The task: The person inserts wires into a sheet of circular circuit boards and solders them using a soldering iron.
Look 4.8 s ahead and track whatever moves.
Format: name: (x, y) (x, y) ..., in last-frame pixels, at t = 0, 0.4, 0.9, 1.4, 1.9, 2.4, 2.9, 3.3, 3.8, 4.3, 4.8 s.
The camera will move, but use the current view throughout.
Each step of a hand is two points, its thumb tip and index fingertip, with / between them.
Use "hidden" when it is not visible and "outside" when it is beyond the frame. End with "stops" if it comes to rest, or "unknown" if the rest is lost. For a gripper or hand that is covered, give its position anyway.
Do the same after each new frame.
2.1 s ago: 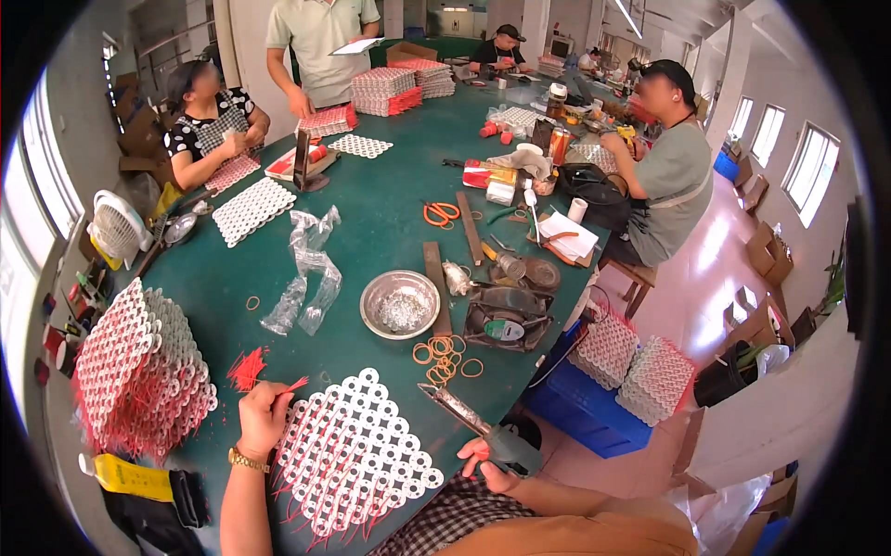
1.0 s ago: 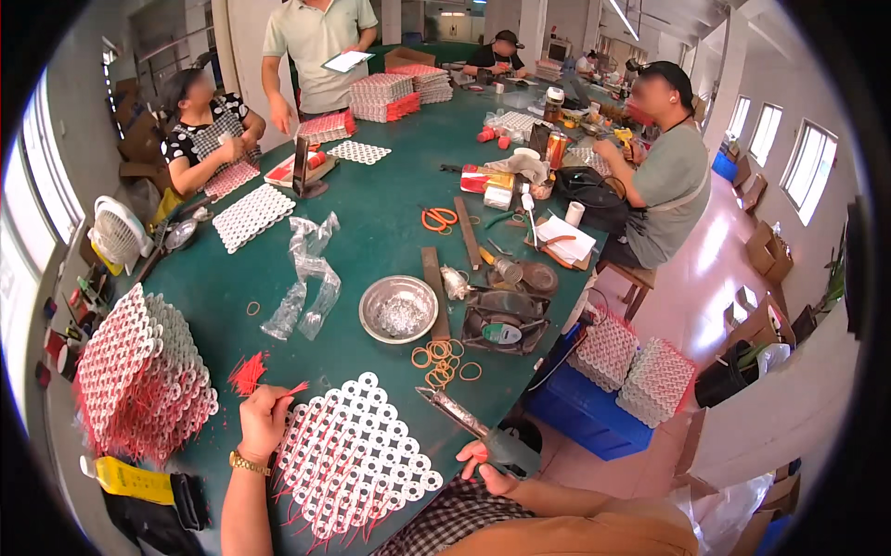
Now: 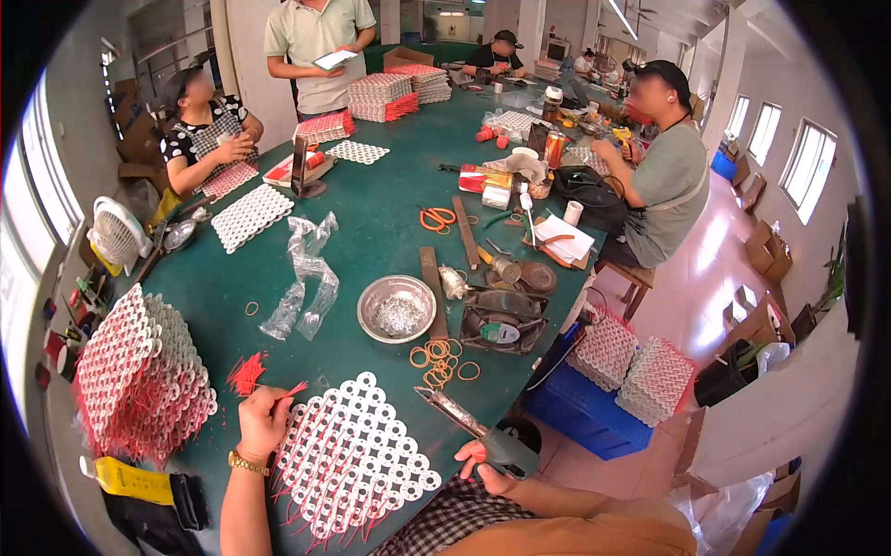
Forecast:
small bunch of red wires: (295, 389) (295, 390) (295, 390) (295, 390) (295, 389) (296, 389) (296, 391) (296, 391) (296, 392) (269, 386) (307, 401)
left hand: (287, 400)/(284, 398) (285, 398)/(282, 396) (285, 400)/(283, 399) (285, 400)/(283, 398) (286, 399)/(283, 397) (286, 400)/(284, 397) (286, 400)/(284, 397) (285, 400)/(283, 397) (286, 399)/(286, 396) (268, 392)/(269, 393) (305, 408)/(304, 406)

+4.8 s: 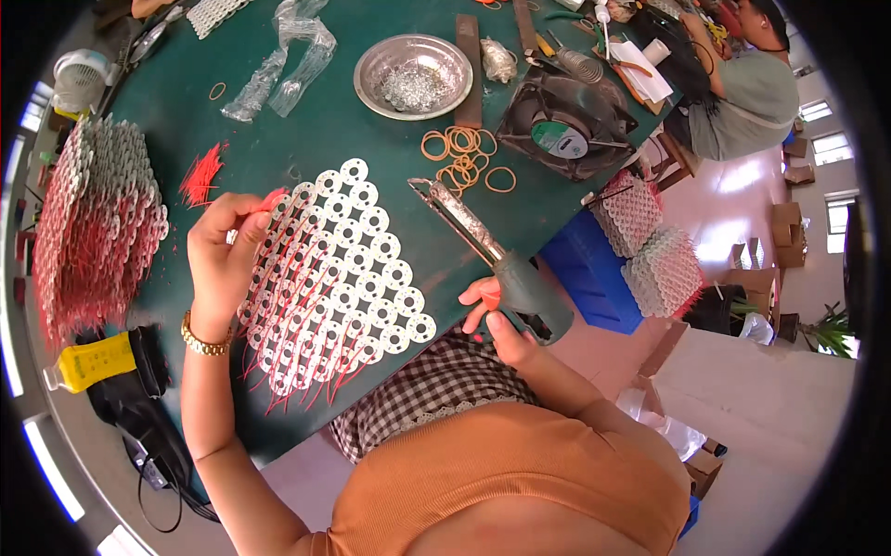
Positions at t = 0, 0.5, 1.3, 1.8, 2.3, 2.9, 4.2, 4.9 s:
dark green soldering gun: (510, 272) (503, 287) (484, 345) (460, 351) (487, 342) (474, 320) (455, 311) (451, 320)
small bunch of red wires: (267, 203) (319, 262) (323, 301) (322, 303) (324, 300) (331, 320) (353, 329) (350, 325)
left hand: (263, 213)/(263, 211) (306, 276)/(303, 275) (312, 318)/(311, 320) (311, 321)/(310, 323) (313, 317)/(311, 321) (323, 324)/(321, 320) (347, 329)/(360, 321) (344, 330)/(352, 328)
right hand: (489, 320)/(482, 288) (490, 341)/(471, 306) (464, 357)/(463, 356) (455, 371)/(453, 374) (457, 343)/(465, 366) (461, 319)/(452, 339) (457, 328)/(451, 319) (446, 312)/(429, 326)

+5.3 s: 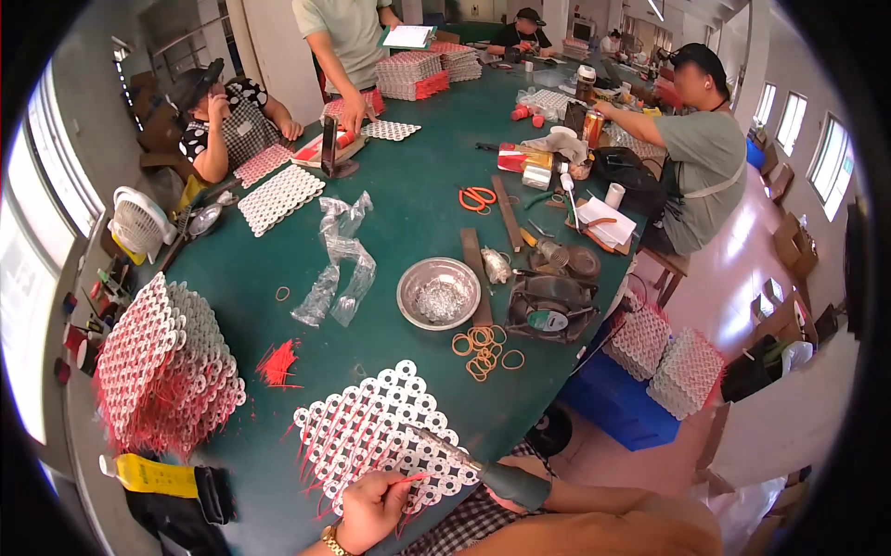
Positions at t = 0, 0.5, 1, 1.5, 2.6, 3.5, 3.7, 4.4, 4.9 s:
dark green soldering gun: (491, 475) (491, 478) (492, 477) (494, 476) (525, 471) (513, 486) (519, 485) (518, 465) (518, 448)
small bunch of red wires: (411, 480) (411, 479) (410, 479) (414, 479) (383, 456) (396, 460) (397, 461) (402, 462) (386, 458)
left hand: (404, 480)/(411, 480) (408, 484)/(405, 480) (406, 483)/(405, 481) (408, 483)/(405, 481) (375, 467)/(373, 468) (389, 471)/(385, 473) (389, 471)/(386, 474) (394, 475)/(391, 474) (377, 472)/(374, 475)
right hand: (496, 459)/(487, 478) (493, 461)/(492, 489) (490, 462)/(484, 482) (495, 462)/(492, 482) (510, 491)/(504, 481) (501, 498)/(501, 509) (506, 501)/(507, 510) (514, 491)/(511, 480) (518, 480)/(507, 465)

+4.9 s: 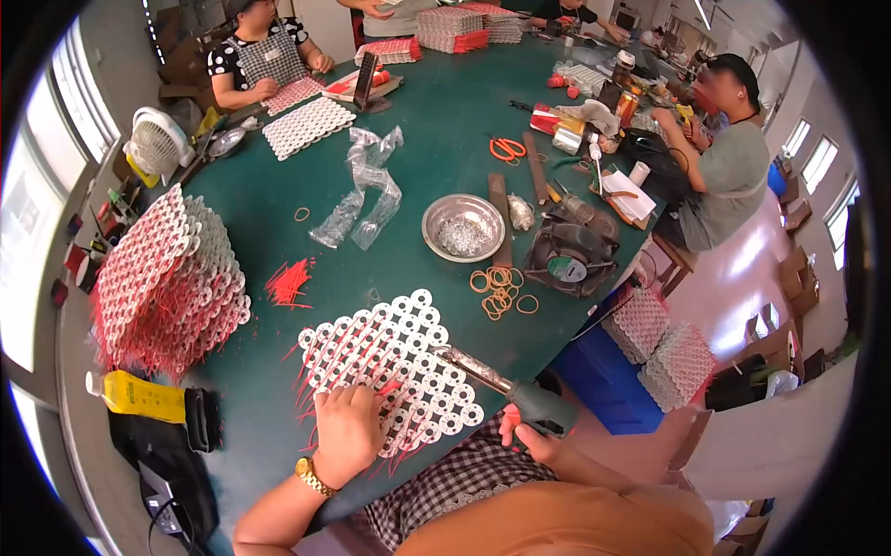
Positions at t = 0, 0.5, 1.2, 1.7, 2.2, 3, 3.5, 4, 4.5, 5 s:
dark green soldering gun: (519, 395) (498, 335) (414, 322) (454, 311) (457, 307) (444, 312) (447, 314) (446, 318) stops
small bunch of red wires: (387, 389) (387, 388) (389, 398) (423, 365) (427, 363) (420, 362) (420, 362) (421, 374) (424, 374) (417, 368)
left hand: (375, 404)/(372, 406) (381, 399)/(381, 391) (382, 406)/(385, 397) (414, 375)/(419, 360) (417, 380)/(424, 365) (412, 369)/(413, 356) (413, 371)/(415, 360) (410, 389)/(415, 377) (416, 385)/(418, 374) (409, 376)/(412, 365)
right hand: (515, 429)/(507, 411) (504, 367)/(475, 357) (403, 379)/(396, 351) (436, 369)/(429, 339) (439, 358)/(432, 345) (430, 355)/(425, 345) (431, 363)/(427, 341) (431, 370)/(425, 341) (435, 367)/(421, 342) (425, 367)/(424, 339)

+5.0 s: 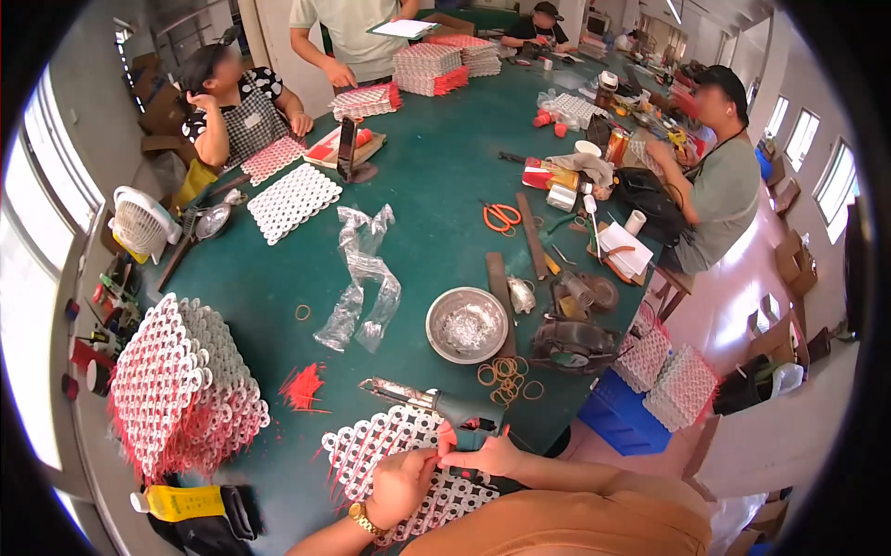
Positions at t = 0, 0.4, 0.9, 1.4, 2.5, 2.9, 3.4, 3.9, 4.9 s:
dark green soldering gun: (454, 413) (456, 410) (466, 403) (470, 402) (469, 400) (479, 385) (497, 392) (528, 389) (492, 439)
small bunch of red wires: (437, 459) (441, 453) (437, 444) (440, 442) (431, 441) (424, 437) (430, 446) (391, 425) (400, 408)
left hand: (430, 462)/(431, 454) (430, 462)/(433, 455) (432, 452)/(428, 449) (433, 451)/(430, 452) (426, 445)/(423, 444) (421, 442)/(417, 443) (427, 449)/(423, 450) (386, 431)/(385, 430) (400, 413)/(398, 415)
right hand: (445, 460)/(441, 435) (445, 450)/(444, 443) (455, 441)/(446, 426) (460, 435)/(452, 420) (456, 436)/(451, 420) (468, 424)/(460, 408) (493, 425)/(475, 414) (526, 434)/(513, 407) (494, 476)/(492, 450)

